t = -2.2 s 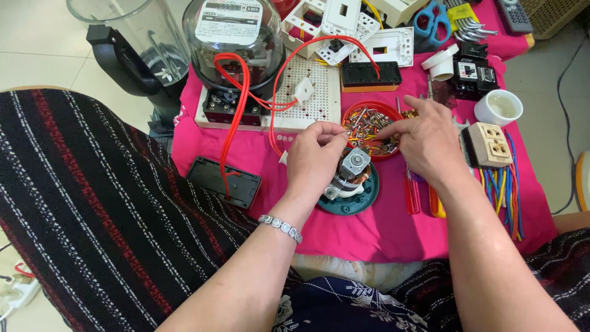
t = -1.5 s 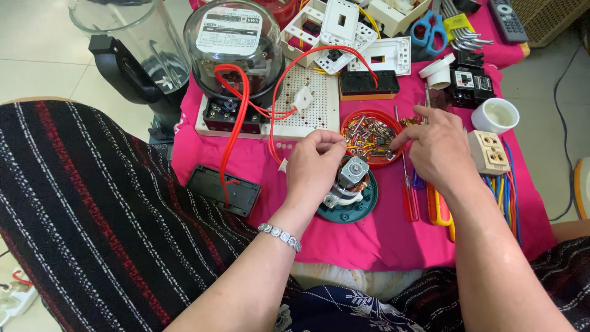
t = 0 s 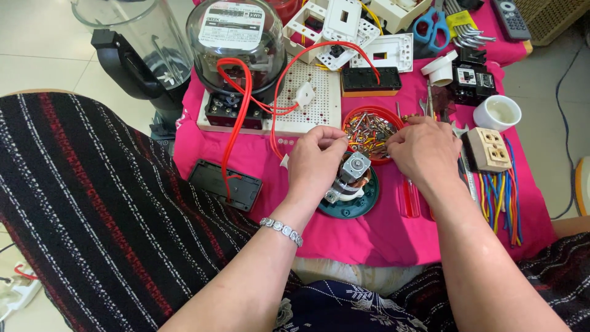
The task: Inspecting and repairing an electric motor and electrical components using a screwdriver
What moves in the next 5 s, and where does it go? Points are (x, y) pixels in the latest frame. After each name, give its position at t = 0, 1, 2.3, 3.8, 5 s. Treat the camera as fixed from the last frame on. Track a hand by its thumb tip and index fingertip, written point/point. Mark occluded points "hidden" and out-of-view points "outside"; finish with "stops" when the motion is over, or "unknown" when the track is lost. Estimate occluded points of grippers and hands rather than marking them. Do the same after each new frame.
small metal screw: hidden hidden hidden (382, 160) (373, 148)
right hand: (395, 147)/(389, 146) (390, 144)/(395, 142) (395, 143)/(397, 143) (393, 163)/(388, 152) (381, 153)/(378, 145)

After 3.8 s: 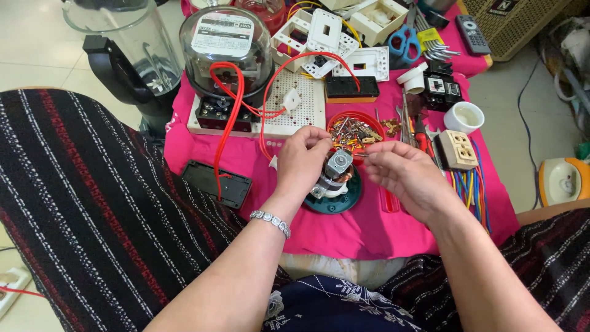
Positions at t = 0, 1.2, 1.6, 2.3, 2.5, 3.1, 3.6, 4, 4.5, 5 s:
small metal screw: (361, 155) (353, 145) (351, 147) (352, 147) (353, 146) (353, 147) (352, 151) (350, 149) (346, 152) hidden
left hand: (328, 146)/(330, 143) (328, 146)/(330, 140) (327, 147)/(332, 142) (326, 152)/(334, 150) (338, 150)/(334, 153) (345, 160)/(341, 156) stops
right hand: (371, 157)/(367, 148) (360, 149)/(358, 143) (358, 152)/(353, 145) (362, 151)/(354, 145) (361, 154)/(356, 146) (359, 152)/(356, 144) (357, 154)/(357, 147) (355, 152)/(352, 146) (351, 157)/(349, 151) (351, 159)/(351, 154)

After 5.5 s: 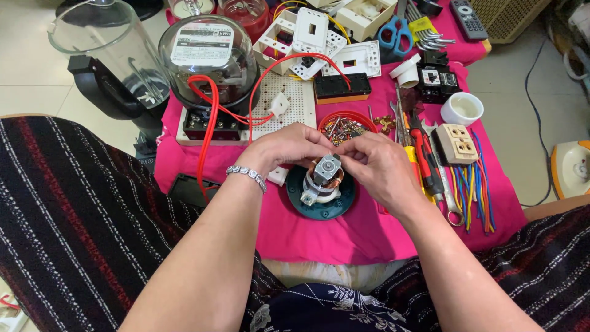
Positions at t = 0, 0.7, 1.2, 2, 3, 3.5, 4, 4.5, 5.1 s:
left hand: (335, 157)/(333, 154) (335, 154)/(333, 151) (334, 154)/(334, 151) (334, 155)/(334, 151) (330, 151)/(334, 149) (301, 138)/(304, 133) (306, 156)/(309, 150) stops

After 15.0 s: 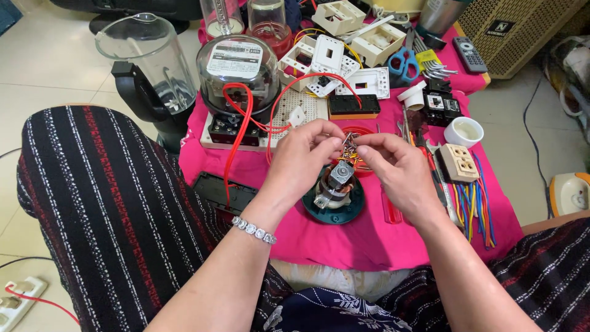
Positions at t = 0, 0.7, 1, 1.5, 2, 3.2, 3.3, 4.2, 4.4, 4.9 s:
electric motor on round teal base: (335, 191) (335, 191) (335, 191) (336, 188) (332, 185) (330, 190) (331, 190) (334, 180) stops
small metal screw: (353, 146) (352, 148) (362, 144) (368, 147) (369, 149) (371, 149) (370, 150) (364, 169) (361, 169) (358, 172)
left hand: (335, 143)/(343, 138) (346, 145)/(350, 142) (365, 169)/(349, 151) (348, 197)/(346, 160) (346, 177)/(329, 156) (341, 210)/(338, 162) (331, 207)/(338, 160) (343, 190)/(329, 155) (342, 192)/(333, 155) (339, 194)/(339, 155)
right hand: (363, 153)/(358, 142) (353, 149)/(353, 143) (366, 142)/(366, 139) (373, 145)/(374, 143) (374, 147)/(376, 148) (376, 149)/(376, 144) (374, 150)/(375, 145) (369, 169)/(365, 166) (367, 167)/(363, 165) (364, 170)/(360, 169)

